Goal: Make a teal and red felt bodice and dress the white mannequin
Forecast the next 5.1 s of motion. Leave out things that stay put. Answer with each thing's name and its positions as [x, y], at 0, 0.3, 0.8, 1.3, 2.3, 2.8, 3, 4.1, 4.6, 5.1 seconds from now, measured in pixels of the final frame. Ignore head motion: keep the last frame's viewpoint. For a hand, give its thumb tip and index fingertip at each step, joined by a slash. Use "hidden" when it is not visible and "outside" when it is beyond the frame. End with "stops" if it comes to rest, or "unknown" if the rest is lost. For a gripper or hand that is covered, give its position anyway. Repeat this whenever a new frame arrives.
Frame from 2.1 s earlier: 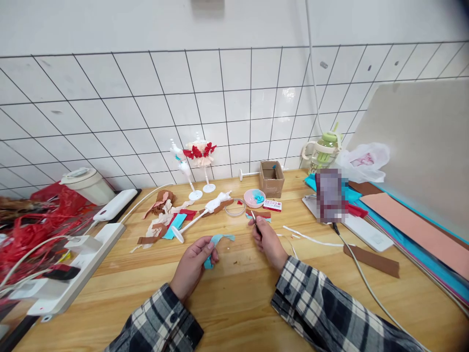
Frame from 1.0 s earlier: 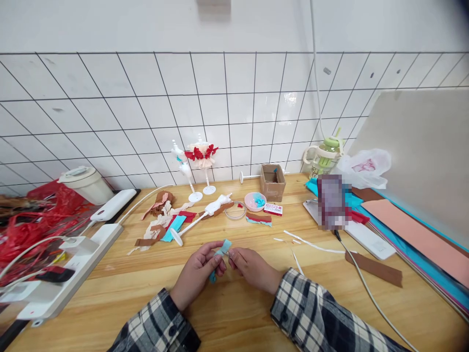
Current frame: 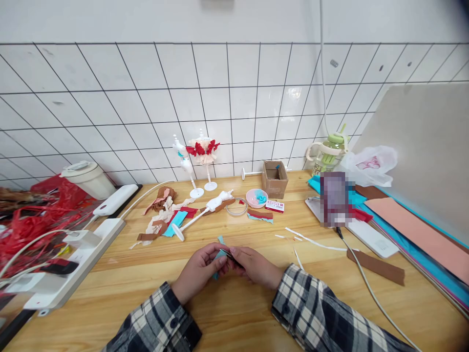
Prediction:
black thread snips: [232, 257] [231, 258] [239, 241] [237, 251] [241, 236] [244, 232] [245, 231] [255, 226] [249, 233] [250, 231]
long teal felt strip: [218, 259] [217, 262] [213, 278] [147, 227] [155, 233] stops
short teal felt strip: hidden hidden [230, 256] [227, 249] [238, 231] [242, 229] [242, 228] [258, 237] [250, 236] [251, 236]
short brown felt strip: [226, 203] [226, 203] [226, 203] [226, 203] [225, 200] [224, 200] [224, 199] [237, 241] [243, 237] [237, 232]
left hand: [228, 258]/[231, 255] [227, 253]/[230, 261] [223, 260]/[225, 265] [159, 220]/[158, 209] [220, 207]/[221, 202] [216, 218]/[221, 214] [221, 216]/[222, 206] [149, 218]/[151, 217] [166, 225]/[165, 223] [164, 222]/[162, 222]
right hand: [228, 245]/[231, 268] [229, 245]/[233, 265] [233, 251]/[228, 250] [243, 255]/[230, 239] [238, 240]/[240, 239] [241, 237]/[241, 236] [240, 236]/[241, 236] [253, 229]/[250, 223] [249, 235]/[246, 232] [248, 234]/[246, 229]

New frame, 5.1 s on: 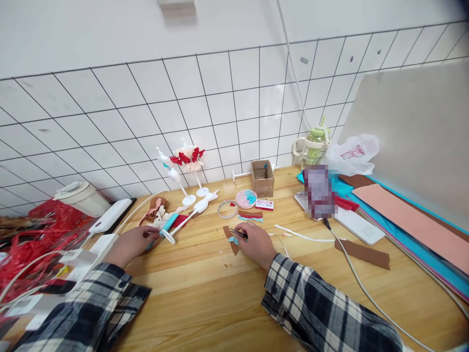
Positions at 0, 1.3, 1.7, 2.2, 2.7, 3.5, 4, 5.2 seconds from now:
black thread snips: [240, 233] [246, 223] [247, 224] [229, 248] [234, 250] [237, 240] [238, 232] [229, 220]
long red felt strip: [178, 221] hidden [217, 253] [215, 255] [218, 256] [220, 256] [221, 247] [230, 251]
right hand: [238, 236]/[236, 231] [244, 229]/[241, 227] [245, 220]/[239, 222] [216, 260]/[219, 249] [219, 255]/[219, 248] [225, 247]/[228, 248] [228, 235]/[228, 236] [226, 226]/[225, 226]

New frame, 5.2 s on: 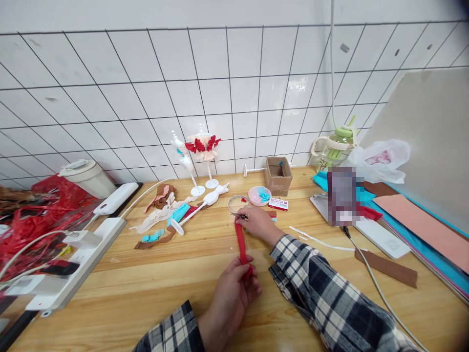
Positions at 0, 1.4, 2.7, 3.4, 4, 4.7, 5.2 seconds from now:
black thread snips: [241, 216] [246, 217] [260, 208] [245, 254] [245, 256] hidden hidden
long red felt strip: [242, 248] [245, 260] [227, 245] [234, 244] stops
left hand: [249, 265]/[251, 260] [246, 258]/[250, 261] [227, 246]/[231, 248] [237, 251]/[241, 246] [235, 252]/[239, 240] [240, 257]/[245, 247] [240, 256]/[245, 248]
right hand: [238, 222]/[237, 221] [240, 224]/[242, 224] [252, 211]/[252, 206] [242, 243]/[246, 266] [243, 243]/[249, 265] [240, 246]/[247, 270] [240, 245]/[246, 267]

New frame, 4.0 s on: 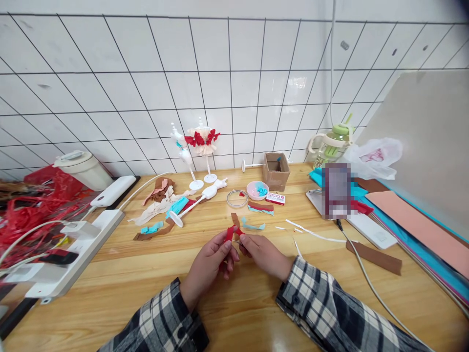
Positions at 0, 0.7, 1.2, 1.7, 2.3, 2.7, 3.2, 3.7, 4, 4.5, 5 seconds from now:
black thread snips: [243, 245] hidden hidden hidden [257, 225] [254, 240] [255, 238] [255, 233] [263, 220] [259, 223] [255, 221]
short teal felt strip: [253, 226] [253, 226] [253, 226] [253, 226] [248, 226] [239, 248] [242, 250] [240, 247] [249, 227] [252, 212] [249, 212]
long red felt strip: [231, 235] [234, 236] [234, 236] [197, 233] [155, 230] stops
short red felt strip: hidden hidden hidden [220, 235] [220, 218] [211, 226] [211, 226] [211, 226] [211, 227] [209, 216] [247, 246]
left hand: [233, 242]/[237, 231] [238, 247]/[243, 238] [237, 246]/[243, 239] [157, 216]/[152, 210] [231, 245]/[238, 234] [237, 239]/[236, 250] [238, 251]/[235, 255] [228, 244]/[229, 242] [213, 232]/[206, 227] [206, 228]/[208, 226] [235, 259]/[244, 245]
right hand: [240, 234]/[246, 254] [238, 236]/[244, 259] [238, 236]/[243, 256] [244, 241]/[239, 230] [251, 232]/[251, 231] [243, 251]/[242, 249] [244, 248]/[244, 249] [249, 242]/[248, 243] [261, 222]/[259, 220] [263, 228]/[253, 221] [262, 224]/[256, 210]

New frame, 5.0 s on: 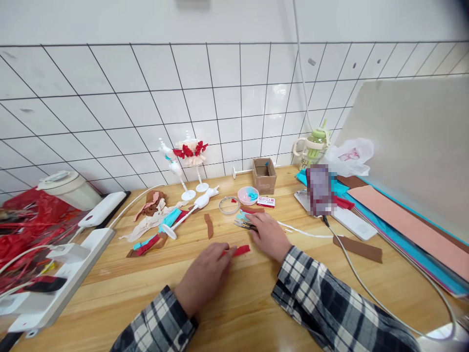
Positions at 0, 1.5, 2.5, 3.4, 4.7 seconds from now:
short red felt strip: [239, 251] [222, 251] stops
thin white tape strip: hidden [219, 246] [221, 271] [217, 248] [218, 248]
left hand: [230, 266]/[238, 251] [184, 237]/[215, 249] [224, 276]/[219, 291] [243, 286]/[233, 256] [240, 287]/[229, 257]
right hand: [254, 228]/[247, 215] [227, 252]/[232, 254] [222, 276]/[220, 274] [219, 247]/[222, 250] [222, 249]/[226, 253]

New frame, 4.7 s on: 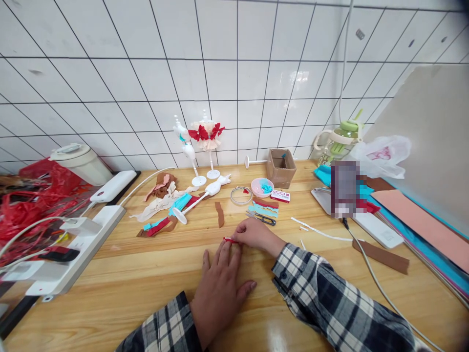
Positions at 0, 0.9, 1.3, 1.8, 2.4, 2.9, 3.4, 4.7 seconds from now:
thin white tape strip: [229, 238] [230, 239] [235, 241] [233, 239] [232, 239] [238, 239] [239, 238] [228, 241]
left hand: [251, 280]/[239, 248] [233, 265]/[228, 241] [234, 266]/[229, 243] [232, 266]/[228, 243] [231, 265]/[228, 242] [237, 264]/[237, 241] [238, 265]/[238, 242] [224, 266]/[227, 241]
right hand: [232, 239]/[236, 243] [235, 240]/[238, 245] [234, 239]/[236, 243] [238, 241]/[242, 235] [242, 240]/[243, 237] [240, 238]/[243, 234] [250, 242]/[246, 232] [248, 250]/[231, 239]

